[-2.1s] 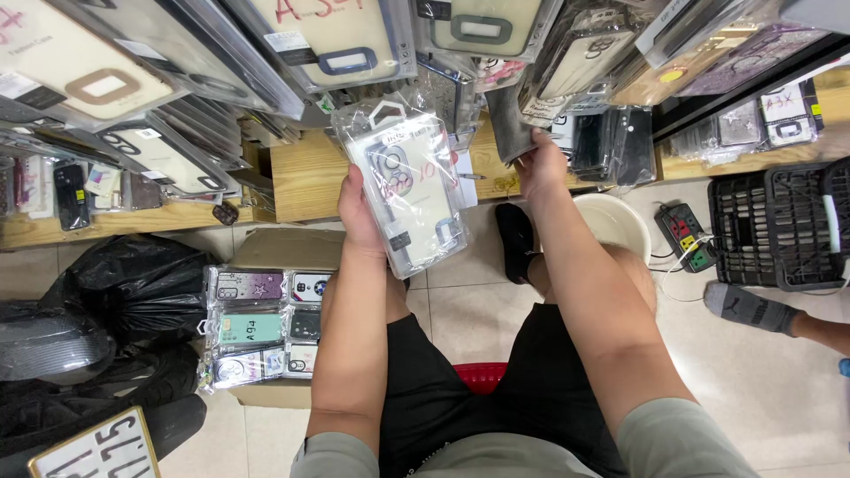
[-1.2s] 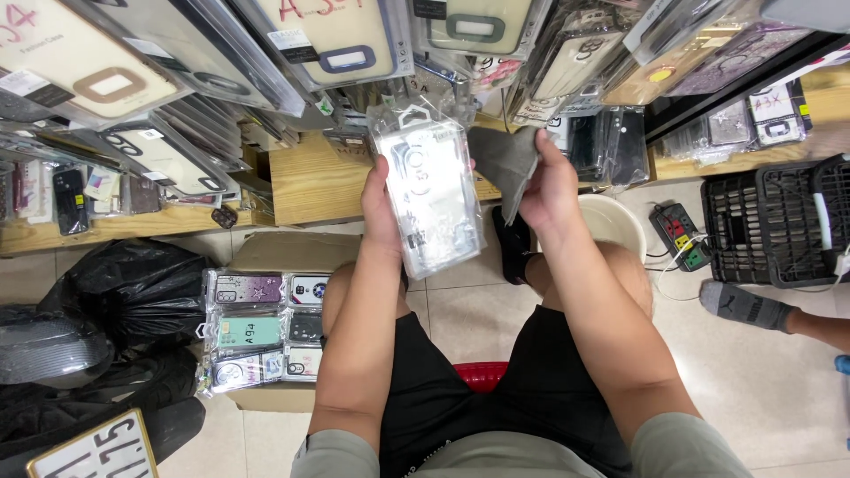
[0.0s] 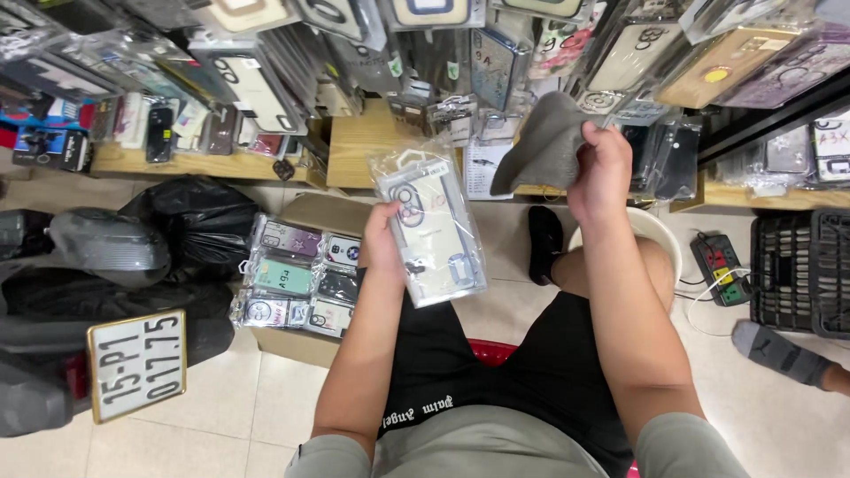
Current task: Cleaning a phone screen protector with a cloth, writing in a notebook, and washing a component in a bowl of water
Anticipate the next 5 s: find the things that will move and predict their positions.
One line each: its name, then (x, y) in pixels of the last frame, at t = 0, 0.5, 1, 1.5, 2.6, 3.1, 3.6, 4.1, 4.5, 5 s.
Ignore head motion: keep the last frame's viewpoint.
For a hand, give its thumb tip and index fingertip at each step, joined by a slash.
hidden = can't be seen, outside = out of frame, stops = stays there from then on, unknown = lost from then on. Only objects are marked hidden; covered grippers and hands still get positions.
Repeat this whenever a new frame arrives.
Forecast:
bundle of plastic-packaged phone cases: (430, 223) (473, 229) (535, 246) (525, 265) (472, 279) (474, 267) (478, 271) (428, 253) (413, 268) (446, 274)
grey folded cloth: (545, 149) (576, 191) (475, 264) (480, 283) (539, 283) (478, 334) (484, 321) (461, 366) (547, 337) (494, 350)
left hand: (401, 206)/(412, 194) (459, 211)/(477, 199) (487, 236)/(495, 230) (466, 262)/(470, 247) (460, 271)/(432, 217) (441, 252)/(464, 237) (433, 282)/(482, 275) (382, 241)/(445, 208) (352, 239)/(415, 202) (433, 299)/(456, 242)
right hand: (591, 130)/(587, 127) (588, 182)/(582, 179) (449, 286)/(457, 289) (514, 271)/(495, 255) (559, 275)/(573, 253) (456, 370)/(446, 336) (450, 381)/(436, 324) (458, 429)/(438, 372) (597, 336)/(590, 328) (517, 315)/(505, 308)

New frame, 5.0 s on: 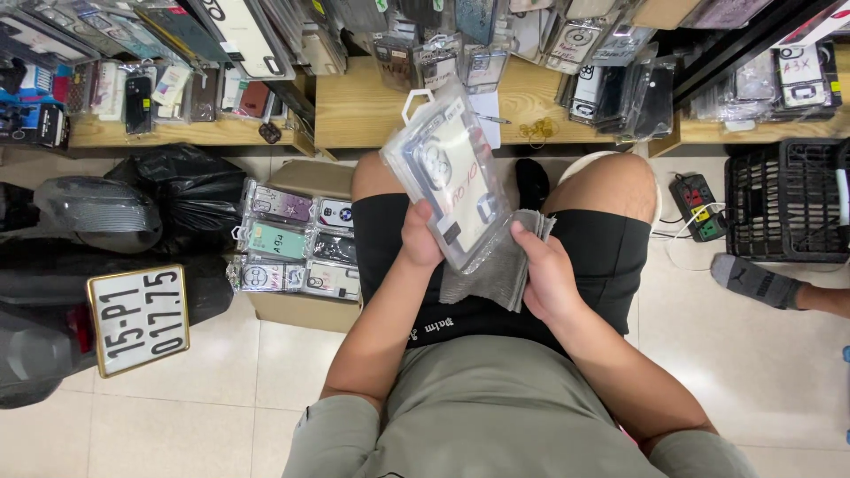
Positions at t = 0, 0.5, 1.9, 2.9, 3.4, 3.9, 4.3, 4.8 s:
bundle of plastic-packaged phone cases: (448, 179) (445, 184) (446, 194) (404, 167) (449, 196) (480, 221) (447, 192) (445, 185)
grey folded cloth: (495, 263) (571, 205) (565, 184) (469, 249) (559, 175) (510, 132) (492, 218) (553, 191)
left hand: (437, 201)/(456, 150) (414, 179)/(459, 141) (415, 184)/(457, 161) (356, 164)/(399, 128) (429, 192)/(442, 171) (462, 198)/(456, 172) (428, 179)/(423, 153) (435, 180)/(409, 143)
right hand: (516, 224)/(503, 225) (594, 209)/(579, 197) (584, 218)/(561, 160) (504, 277)/(461, 249) (613, 133)/(596, 133) (524, 158)/(503, 111) (512, 254)/(478, 218) (609, 178)/(573, 160)

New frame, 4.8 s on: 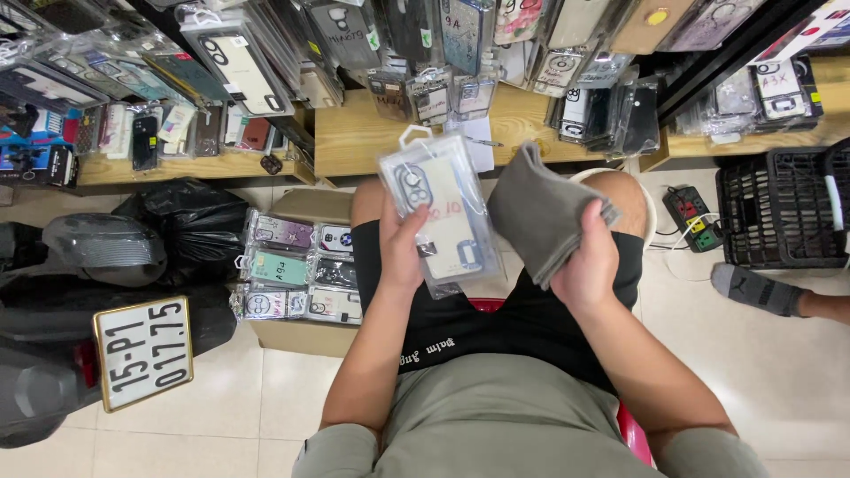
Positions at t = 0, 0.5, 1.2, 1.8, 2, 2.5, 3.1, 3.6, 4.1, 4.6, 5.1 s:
bundle of plastic-packaged phone cases: (438, 210) (435, 213) (429, 203) (448, 199) (475, 220) (448, 198) (479, 212) (489, 244) (476, 230) (485, 218) (505, 198)
grey folded cloth: (542, 212) (488, 234) (506, 256) (555, 188) (490, 175) (473, 230) (581, 216) (539, 207) (590, 204) (555, 200) (510, 251)
left hand: (428, 205)/(403, 171) (415, 200)/(395, 170) (407, 191)/(388, 165) (451, 216)/(425, 185) (467, 241)/(460, 213) (445, 219)/(428, 191) (447, 231)/(443, 225) (453, 281)/(461, 249) (454, 263)/(441, 239) (450, 246)/(447, 237) (453, 231)/(476, 222)
right hand: (594, 198)/(560, 182) (486, 256)/(475, 220) (480, 250)/(484, 241) (550, 195)/(542, 171) (455, 230)/(441, 181) (466, 283)/(452, 231) (600, 242)/(574, 191) (535, 240)/(518, 193) (606, 209)/(584, 180) (585, 174)/(570, 180) (485, 287)/(482, 245)

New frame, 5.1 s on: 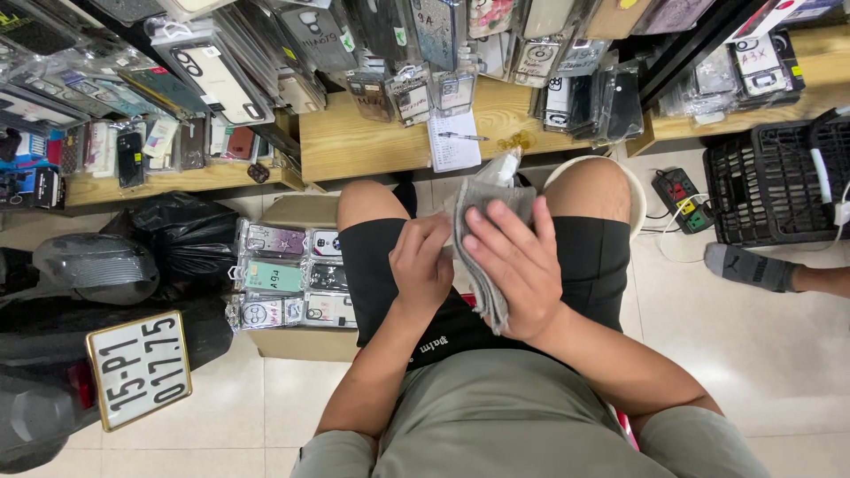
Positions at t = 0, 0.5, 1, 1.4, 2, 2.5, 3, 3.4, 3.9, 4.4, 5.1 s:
bundle of plastic-packaged phone cases: (485, 193) (461, 189) (475, 195) (439, 191) (461, 224) (465, 221) (446, 211) (412, 198) (428, 214) (454, 250) (402, 197)
grey folded cloth: (489, 246) (512, 272) (469, 257) (512, 228) (468, 188) (471, 197) (464, 220) (452, 269) (534, 215) (476, 189) (499, 274)
left hand: (436, 229)/(458, 219) (423, 216)/(437, 203) (433, 227)/(448, 210) (440, 208)/(422, 183) (455, 233)/(448, 199) (456, 224)/(451, 196) (416, 199)/(431, 208) (371, 182)/(389, 178) (392, 197)/(391, 176) (432, 211)/(444, 197) (372, 181)/(391, 178)
right hand: (466, 284)/(461, 241) (555, 262)/(514, 247) (454, 284)/(447, 253) (546, 202)/(532, 205) (437, 232)/(421, 191) (441, 241)/(426, 199) (432, 269)/(417, 229) (448, 322)/(422, 293) (548, 229)/(529, 202) (485, 227)/(462, 186) (533, 243)/(524, 251)

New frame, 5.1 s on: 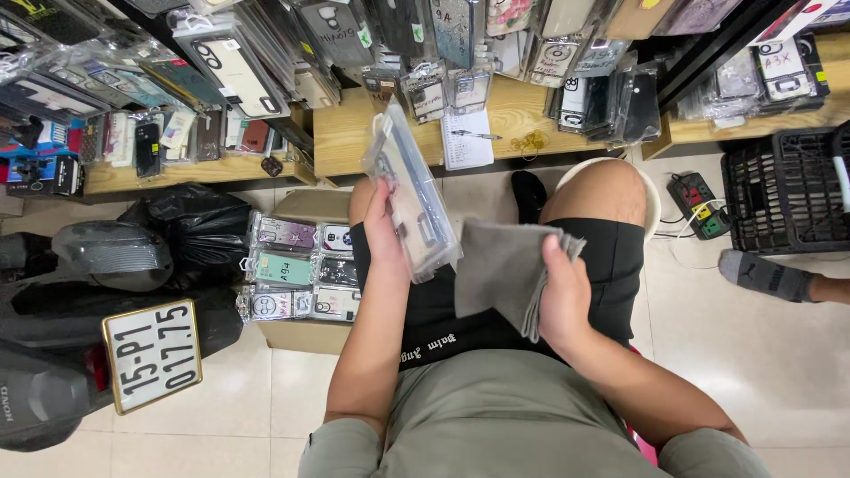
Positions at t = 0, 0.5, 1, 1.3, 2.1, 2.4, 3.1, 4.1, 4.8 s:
bundle of plastic-packaged phone cases: (413, 193) (434, 165) (423, 207) (463, 253) (406, 202) (451, 245) (451, 239) (405, 199) (428, 208)
grey folded cloth: (509, 272) (490, 222) (535, 211) (463, 187) (495, 266) (464, 202) (520, 179) (447, 277) (446, 233)
left hand: (384, 175)/(403, 173) (422, 183)/(381, 163) (390, 191)/(423, 161) (417, 209)/(450, 183) (373, 190)/(404, 161) (424, 217)/(448, 203) (407, 227)/(457, 205) (369, 188)/(393, 160) (388, 192)/(421, 186)
right hand: (544, 242)/(535, 249) (483, 235)/(485, 213) (564, 197)/(546, 200) (431, 252)/(418, 189) (504, 251)/(471, 235) (463, 273)/(436, 208) (541, 172)/(527, 160) (448, 338)/(419, 306) (431, 293)/(406, 242)

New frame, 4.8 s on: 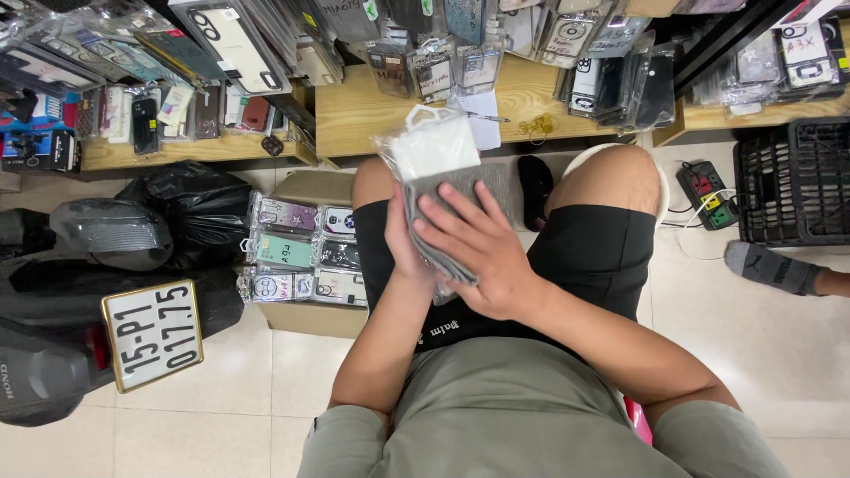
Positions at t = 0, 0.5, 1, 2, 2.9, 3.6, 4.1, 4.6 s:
bundle of plastic-packaged phone cases: (436, 193) (399, 164) (405, 172) (407, 147) (400, 144) (384, 137) (400, 145) (416, 150)
grey folded cloth: (454, 219) (487, 240) (495, 250) (528, 215) (492, 249) (455, 237) (509, 227) (510, 195)
left hand: (394, 174)/(428, 168) (359, 164)/(384, 123) (351, 157)/(391, 119) (394, 154)/(383, 132) (359, 144)/(398, 128) (371, 160)/(389, 134) (361, 150)/(397, 130) (391, 157)/(426, 138)
right hand: (438, 280)/(413, 227) (491, 249)/(474, 232) (512, 214)/(500, 228) (566, 188)/(552, 173) (525, 207)/(501, 226) (446, 275)/(440, 236) (534, 201)/(505, 197) (504, 230)/(501, 176)

